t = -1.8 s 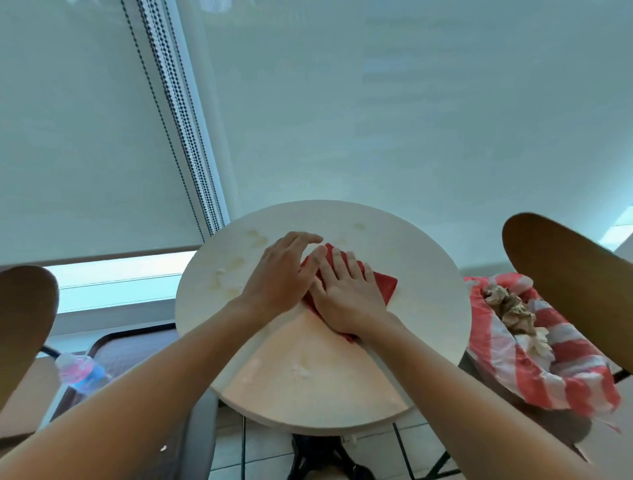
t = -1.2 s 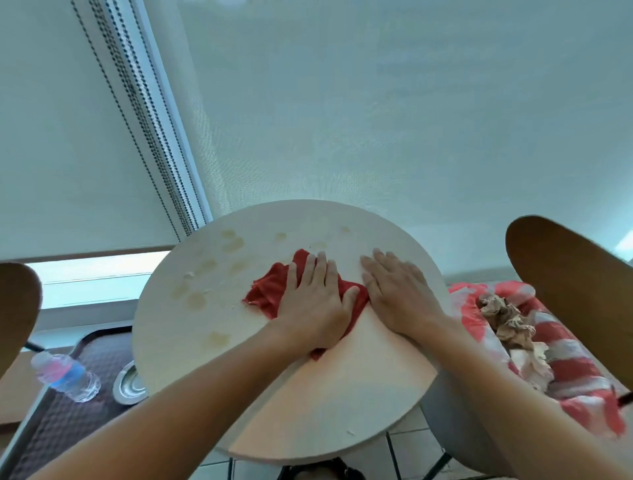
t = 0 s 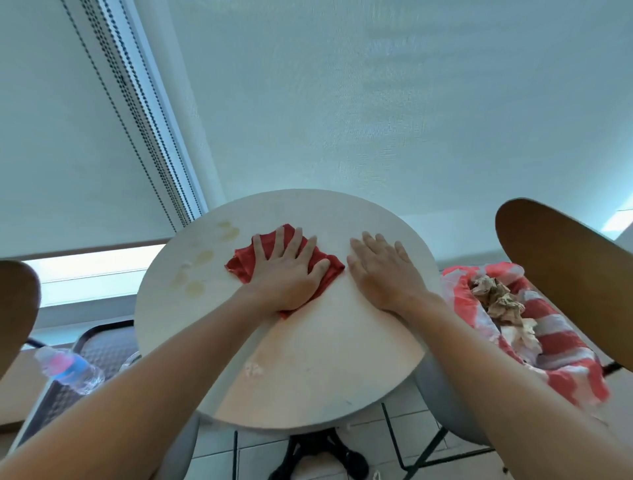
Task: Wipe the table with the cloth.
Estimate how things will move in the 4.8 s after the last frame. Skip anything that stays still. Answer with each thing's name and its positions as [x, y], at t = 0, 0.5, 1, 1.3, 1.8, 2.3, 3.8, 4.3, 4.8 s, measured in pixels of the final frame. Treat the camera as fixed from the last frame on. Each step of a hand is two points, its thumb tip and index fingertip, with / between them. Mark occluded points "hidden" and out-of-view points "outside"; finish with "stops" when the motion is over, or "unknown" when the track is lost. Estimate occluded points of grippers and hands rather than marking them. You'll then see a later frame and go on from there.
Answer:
red cloth: [285, 265] [282, 261] [248, 235] [233, 254] [229, 298] [232, 238] [207, 321] [215, 298] [252, 352]
left hand: [326, 259]/[313, 233] [324, 258]/[319, 232] [284, 230]/[277, 210] [272, 248]/[263, 224] [269, 295]/[268, 257] [266, 238]/[268, 214] [256, 294]/[233, 266] [256, 279]/[237, 254] [292, 319]/[275, 291]
right hand: [352, 256]/[354, 236] [338, 249]/[339, 231] [321, 251]/[329, 229] [303, 252]/[307, 230] [290, 255]/[293, 236] [289, 254]/[292, 233] [270, 270]/[274, 243] [282, 263]/[276, 248] [274, 260]/[282, 289]

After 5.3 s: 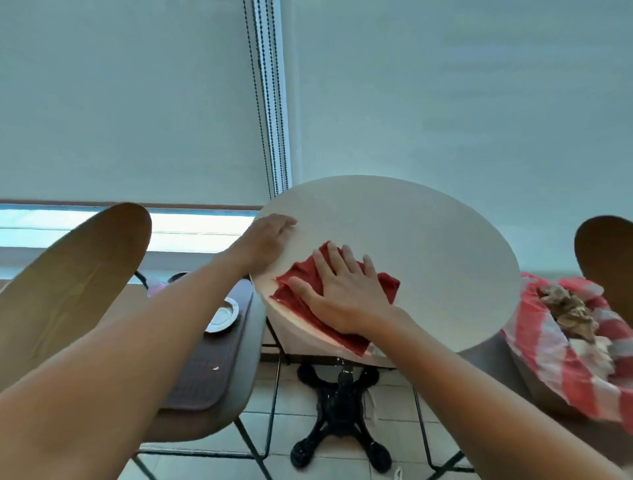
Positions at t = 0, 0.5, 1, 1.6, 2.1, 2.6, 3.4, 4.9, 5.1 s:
red cloth: [336, 295] [335, 307] [382, 280] [370, 263] [391, 293] [354, 301] [394, 303] [469, 284] [443, 258]
left hand: [286, 228]/[294, 224] [294, 227]/[301, 214] [318, 240]/[314, 221] [310, 236]/[309, 221] [315, 239]/[313, 223] [311, 235]/[312, 220] [321, 237]/[322, 219] [347, 254]/[343, 230] [347, 252]/[344, 229]
right hand: [293, 279]/[316, 246] [285, 314]/[290, 271] [340, 276]/[339, 241] [329, 268]/[325, 230] [372, 273]/[384, 247] [292, 303]/[306, 267] [354, 294]/[343, 251] [423, 262]/[437, 231] [406, 238]/[415, 215]

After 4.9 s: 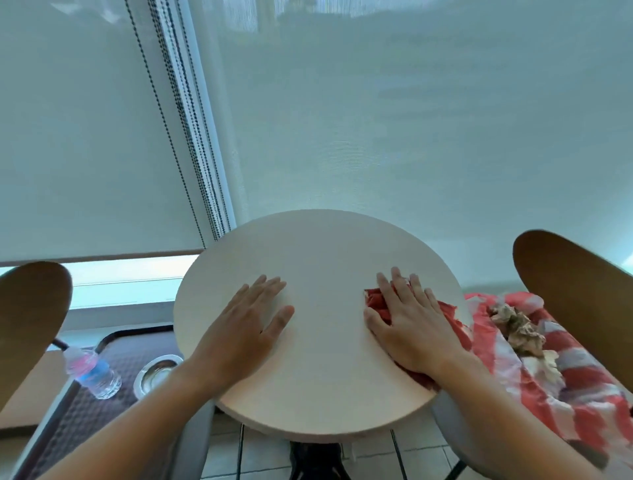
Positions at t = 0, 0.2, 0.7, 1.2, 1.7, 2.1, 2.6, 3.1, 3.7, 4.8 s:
red cloth: [417, 325] [391, 295] [334, 318] [323, 326] [322, 364] [359, 282] [280, 303] [261, 366] [292, 375] [267, 268]
left hand: [286, 308]/[284, 278] [286, 306]/[284, 277] [259, 292]/[260, 272] [237, 291]/[238, 272] [245, 290]/[252, 270] [242, 287]/[249, 266] [221, 275]/[231, 259] [213, 293]/[226, 277] [226, 308]/[238, 287] [209, 285]/[211, 257]
right hand: [369, 306]/[381, 269] [351, 279]/[359, 252] [290, 331]/[283, 293] [266, 320]/[289, 281] [271, 351]/[284, 305] [320, 261]/[338, 243] [230, 304]/[239, 271] [207, 383]/[208, 331] [279, 388]/[305, 332] [223, 274]/[243, 245]

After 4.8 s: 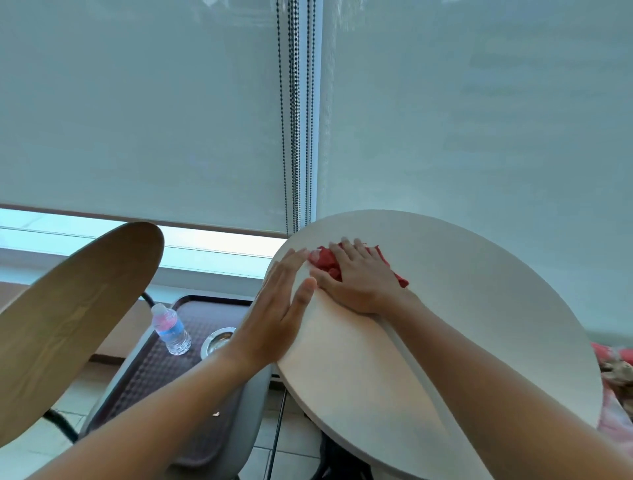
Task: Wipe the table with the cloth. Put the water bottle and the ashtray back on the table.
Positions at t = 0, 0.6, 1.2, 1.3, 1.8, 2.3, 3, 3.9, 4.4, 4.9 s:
red cloth: [356, 269] [354, 353] [343, 404] [343, 398] [282, 367] [159, 422] [194, 421] [202, 426] [184, 431] [190, 428]
left hand: [310, 281]/[309, 250] [310, 307]/[318, 282] [346, 474]/[366, 371] outside/[370, 379] [295, 423]/[295, 376] [116, 458]/[134, 418] [174, 438]/[172, 411] [167, 443]/[183, 411] [157, 422]/[161, 405] [133, 390]/[127, 368]
right hand: [314, 268]/[332, 240] [300, 373]/[312, 313] [335, 451]/[339, 392] [335, 445]/[341, 389] [282, 463]/[302, 391] [181, 450]/[146, 429] [182, 432]/[170, 421] [180, 469]/[200, 434] [186, 422]/[194, 408] [157, 402]/[183, 368]

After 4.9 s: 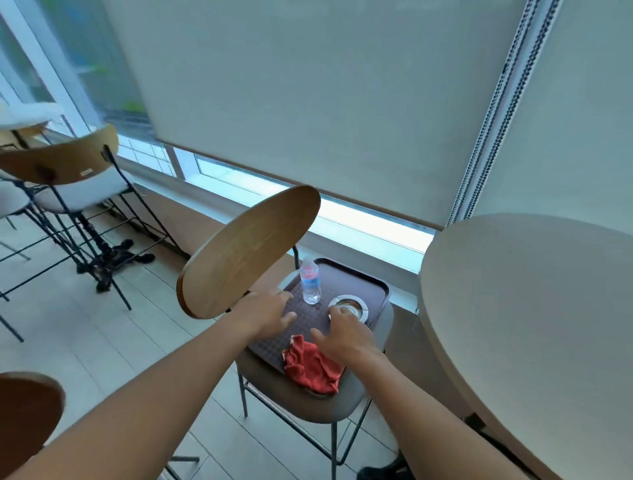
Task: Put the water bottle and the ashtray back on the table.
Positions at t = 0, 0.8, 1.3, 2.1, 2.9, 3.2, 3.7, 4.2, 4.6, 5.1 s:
water bottle with pink and blue label: [311, 282] [311, 282] [311, 276] [324, 245] [487, 206] [585, 225] [578, 206] [576, 202] [575, 202] [572, 209]
left hand: [296, 313]/[290, 295] [310, 278]/[297, 264] [316, 273]/[306, 262] [331, 241]/[321, 230] [546, 192]/[489, 172] outside/[586, 191] [630, 186]/[580, 174] [623, 182]/[581, 173] [615, 181]/[579, 173] [568, 194]/[532, 175]
right hand: [310, 328]/[328, 311] [299, 298]/[320, 280] [304, 291]/[312, 281] [314, 264]/[326, 254] [471, 248]/[488, 227] [567, 267]/[582, 243] [556, 231]/[572, 218] [556, 223]/[574, 213] [565, 224]/[582, 223] [573, 224]/[588, 207]

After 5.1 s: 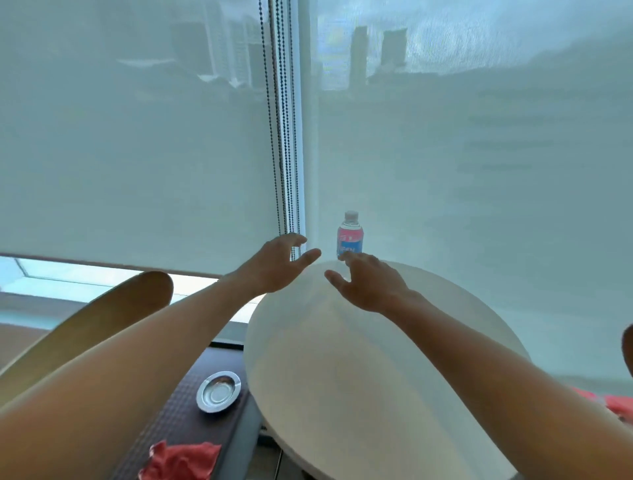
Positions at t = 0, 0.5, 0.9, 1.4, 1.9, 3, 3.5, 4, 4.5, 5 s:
round metal ashtray: [219, 392] [219, 392] [219, 392] [219, 392] [217, 392] [203, 367] [184, 305] [255, 274] [333, 294] [378, 302]
left hand: [318, 252]/[304, 239] [234, 273]/[223, 261] [169, 293]/[166, 287] [168, 352]/[167, 348] [194, 391]/[192, 385] [175, 368]/[182, 359] [155, 309]/[163, 307] [221, 271]/[228, 271] [299, 287]/[305, 288] [348, 294]/[351, 290]
right hand: [328, 271]/[342, 255] [241, 288]/[256, 265] [177, 310]/[196, 289] [188, 368]/[206, 353] [222, 393]/[233, 378] [215, 367]/[218, 365] [199, 303]/[202, 308] [270, 276]/[278, 285] [358, 297]/[361, 308] [412, 305]/[415, 315]

